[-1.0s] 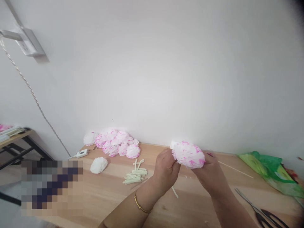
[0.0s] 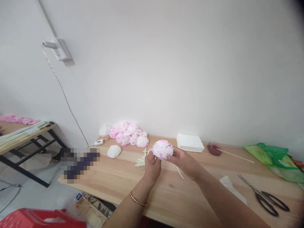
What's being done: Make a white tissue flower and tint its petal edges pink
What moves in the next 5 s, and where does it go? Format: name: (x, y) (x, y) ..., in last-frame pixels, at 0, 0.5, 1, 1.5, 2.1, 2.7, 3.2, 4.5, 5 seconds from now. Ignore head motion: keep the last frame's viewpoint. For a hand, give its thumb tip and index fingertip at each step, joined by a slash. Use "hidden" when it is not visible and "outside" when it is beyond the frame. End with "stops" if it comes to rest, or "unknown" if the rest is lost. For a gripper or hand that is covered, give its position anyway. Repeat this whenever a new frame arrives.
pink-edged white tissue flower: (162, 149) (167, 143) (151, 130) (144, 131) (146, 133) (143, 133) (142, 132) (147, 134) (147, 134)
left hand: (161, 154)/(164, 154) (166, 149)/(163, 140) (192, 181)/(195, 182) (187, 176)/(192, 176) (187, 177)/(192, 177) (187, 177)/(192, 178) (186, 176)/(192, 178) (190, 179)/(191, 179) (180, 161)/(181, 164)
right hand: (166, 157)/(161, 150) (175, 141)/(171, 147) (155, 128)/(155, 133) (146, 131)/(144, 129) (149, 133)/(148, 133) (145, 136)/(145, 135) (143, 136)/(143, 137) (150, 141)/(147, 141) (190, 152)/(188, 154)

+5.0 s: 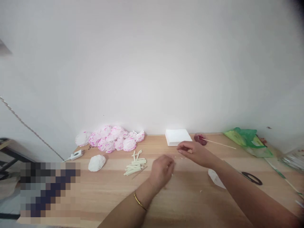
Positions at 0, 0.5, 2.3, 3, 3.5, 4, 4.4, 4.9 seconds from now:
left hand: (171, 162)/(173, 164) (141, 130)/(140, 130) (128, 145)/(125, 144) (128, 147)/(126, 145) (129, 148)/(127, 146) (144, 145)/(142, 140) (179, 164)/(182, 161) (165, 156)/(167, 154)
right hand: (180, 151)/(179, 152) (177, 163)/(175, 166) (143, 134)/(144, 133) (146, 136)/(146, 134) (147, 139)/(147, 135) (163, 135)/(159, 133) (185, 137)/(182, 136) (181, 137)/(180, 139)

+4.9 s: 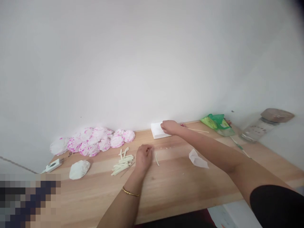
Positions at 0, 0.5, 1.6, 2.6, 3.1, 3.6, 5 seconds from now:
white tissue sheet: (160, 127) (159, 128) (159, 123) (161, 110) (157, 129) (150, 139) (157, 148)
left hand: (151, 150)/(153, 148) (143, 151)/(145, 152) (147, 148)/(148, 149) (152, 149)/(152, 144) (139, 134)/(147, 131) (152, 145)/(153, 140) (158, 149)/(161, 146)
right hand: (164, 130)/(164, 132) (167, 130)/(166, 131) (166, 126)/(166, 126) (169, 102)/(170, 101) (169, 126)/(167, 125) (159, 144)/(161, 145) (163, 144)/(161, 146)

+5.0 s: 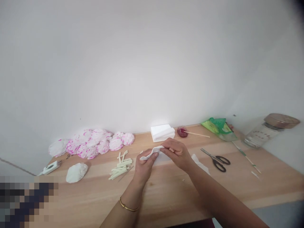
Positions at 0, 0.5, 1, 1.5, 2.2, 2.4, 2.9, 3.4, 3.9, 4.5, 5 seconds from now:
white tissue sheet: (155, 153) (151, 150) (150, 148) (151, 150) (146, 149) (147, 149) (146, 149) (147, 149) (147, 149) stops
black-handled scissors: (215, 159) (215, 159) (217, 159) (212, 158) (177, 170) (175, 169) (172, 169) (172, 168) (172, 167) (172, 168) (171, 170)
left hand: (157, 153)/(160, 150) (153, 148)/(151, 145) (154, 149)/(151, 145) (156, 151)/(154, 149) (150, 148)/(149, 146) (150, 148)/(150, 146) (150, 148)/(150, 148) (150, 148)/(150, 148) (151, 148)/(151, 148) (158, 154)/(154, 145) (158, 153)/(155, 147)
right hand: (162, 149)/(160, 150) (171, 148)/(167, 147) (219, 160)/(218, 161) (213, 163)/(208, 155) (186, 171)/(171, 171) (183, 171)/(169, 170) (180, 172)/(166, 170) (180, 170)/(165, 169) (179, 169)/(165, 169) (180, 173)/(167, 168) (172, 177)/(165, 170)

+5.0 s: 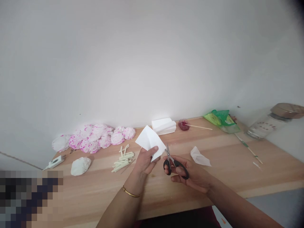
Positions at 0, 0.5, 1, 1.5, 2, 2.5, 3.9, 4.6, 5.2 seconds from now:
white tissue sheet: (151, 142) (148, 142) (150, 142) (151, 143) (152, 144) (154, 145) (156, 146) stops
left hand: (159, 147)/(156, 140) (159, 147)/(153, 140) (161, 149)/(157, 145) (162, 150)/(158, 145) (162, 150)/(159, 146) (165, 153)/(162, 149) (168, 155)/(164, 148) stops
right hand: (173, 169)/(167, 162) (170, 168)/(163, 159) (172, 168)/(163, 163) (177, 168)/(166, 167) (176, 172)/(168, 170) (179, 168)/(166, 169) (178, 169)/(171, 170) (178, 167)/(171, 165) (175, 166)/(173, 164)

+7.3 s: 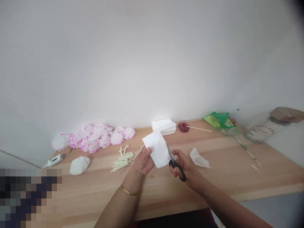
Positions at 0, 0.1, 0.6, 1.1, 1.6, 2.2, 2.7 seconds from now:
left hand: (152, 149)/(159, 143) (156, 150)/(159, 144) (163, 150)/(160, 148) (163, 150)/(161, 149) (163, 150)/(162, 150) (165, 152)/(163, 151) (166, 153)/(164, 152)
right hand: (170, 167)/(172, 158) (168, 169)/(171, 160) (173, 170)/(167, 163) (174, 168)/(167, 162) (173, 170)/(168, 162) stops

